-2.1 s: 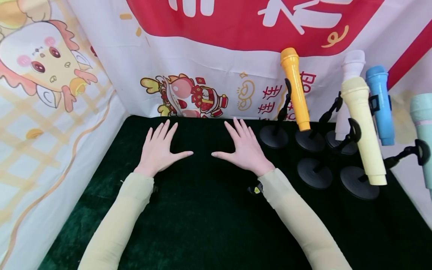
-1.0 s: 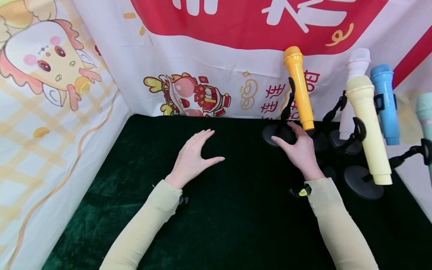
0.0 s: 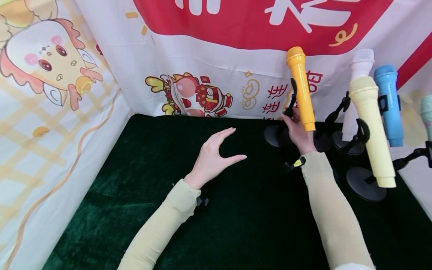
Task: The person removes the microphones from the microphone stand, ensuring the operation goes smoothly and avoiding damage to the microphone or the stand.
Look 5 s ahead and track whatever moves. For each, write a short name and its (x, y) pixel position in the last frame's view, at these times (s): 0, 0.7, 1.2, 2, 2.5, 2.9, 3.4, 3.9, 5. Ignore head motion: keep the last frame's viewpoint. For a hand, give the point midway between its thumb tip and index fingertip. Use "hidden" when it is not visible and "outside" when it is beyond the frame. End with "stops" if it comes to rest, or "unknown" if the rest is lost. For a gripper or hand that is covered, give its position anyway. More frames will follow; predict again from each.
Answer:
orange toy microphone: (302, 89) (288, 97) (276, 107) (251, 129) (247, 133) (247, 133) (248, 133) (248, 133) (249, 124)
black microphone stand: (287, 116) (275, 123) (262, 132) (242, 152) (241, 156) stops
left hand: (236, 141) (234, 135) (238, 136) (240, 136) (239, 129) (242, 119) (246, 116) (246, 115) (246, 106)
right hand: (280, 111) (269, 121) (253, 130) (240, 150) (239, 152) (235, 152) stops

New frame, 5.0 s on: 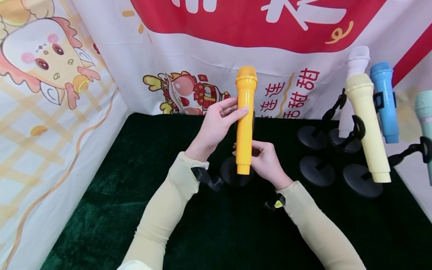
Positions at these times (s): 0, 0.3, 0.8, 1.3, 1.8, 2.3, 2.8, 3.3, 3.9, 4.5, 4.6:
orange toy microphone: (245, 121) (246, 118) (246, 114) (246, 109) stops
left hand: (243, 103) (243, 101) (243, 97) (243, 93) (243, 90) (243, 90) (240, 94) (242, 101) stops

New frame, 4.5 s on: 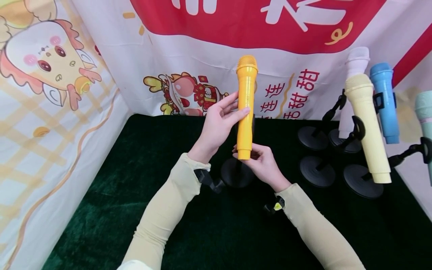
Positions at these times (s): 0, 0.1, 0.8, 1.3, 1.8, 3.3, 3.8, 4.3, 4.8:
orange toy microphone: (246, 107) (246, 107) (246, 103) (246, 99) (246, 97) (245, 96) (245, 96) (245, 94) (245, 92)
left hand: (242, 100) (242, 99) (243, 95) (243, 91) (242, 88) (239, 100) (240, 103) (240, 102) (240, 99)

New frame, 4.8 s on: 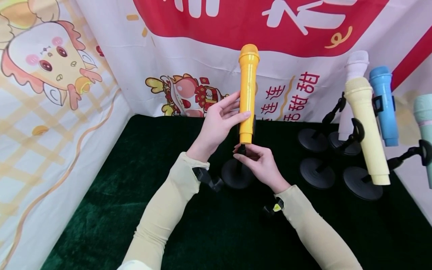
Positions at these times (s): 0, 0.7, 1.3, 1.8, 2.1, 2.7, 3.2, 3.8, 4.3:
orange toy microphone: (247, 94) (245, 84) (224, 64) (217, 73) (213, 82) (199, 96) (190, 108) (179, 119) (165, 125)
left hand: (242, 101) (241, 90) (223, 72) (215, 80) (211, 87) (197, 103) (188, 115) (177, 126) (162, 131)

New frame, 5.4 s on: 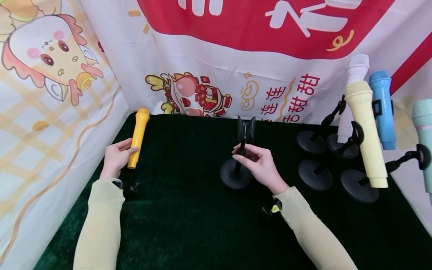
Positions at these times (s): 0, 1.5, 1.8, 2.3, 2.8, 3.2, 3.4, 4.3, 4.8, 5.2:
left hand: (133, 142) (135, 127) (146, 121) (170, 121) (199, 126) (223, 132) (231, 134) (243, 137) stops

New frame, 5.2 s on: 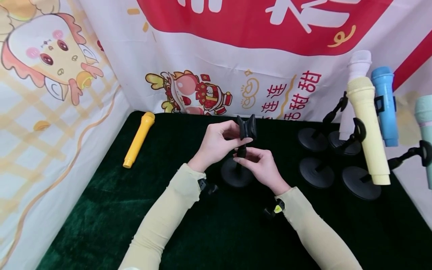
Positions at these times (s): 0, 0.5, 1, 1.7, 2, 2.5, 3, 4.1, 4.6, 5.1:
black microphone stand: (242, 151) (241, 152) (242, 153) (242, 154) (241, 154) (242, 154) (257, 142) (265, 115) stops
left hand: (244, 136) (243, 139) (242, 142) (242, 143) (242, 143) (243, 142) (239, 139) (232, 143) stops
right hand: (233, 155) (233, 155) (234, 154) (234, 157) (233, 161) (233, 162) (246, 150) (257, 121) (267, 119) (281, 129)

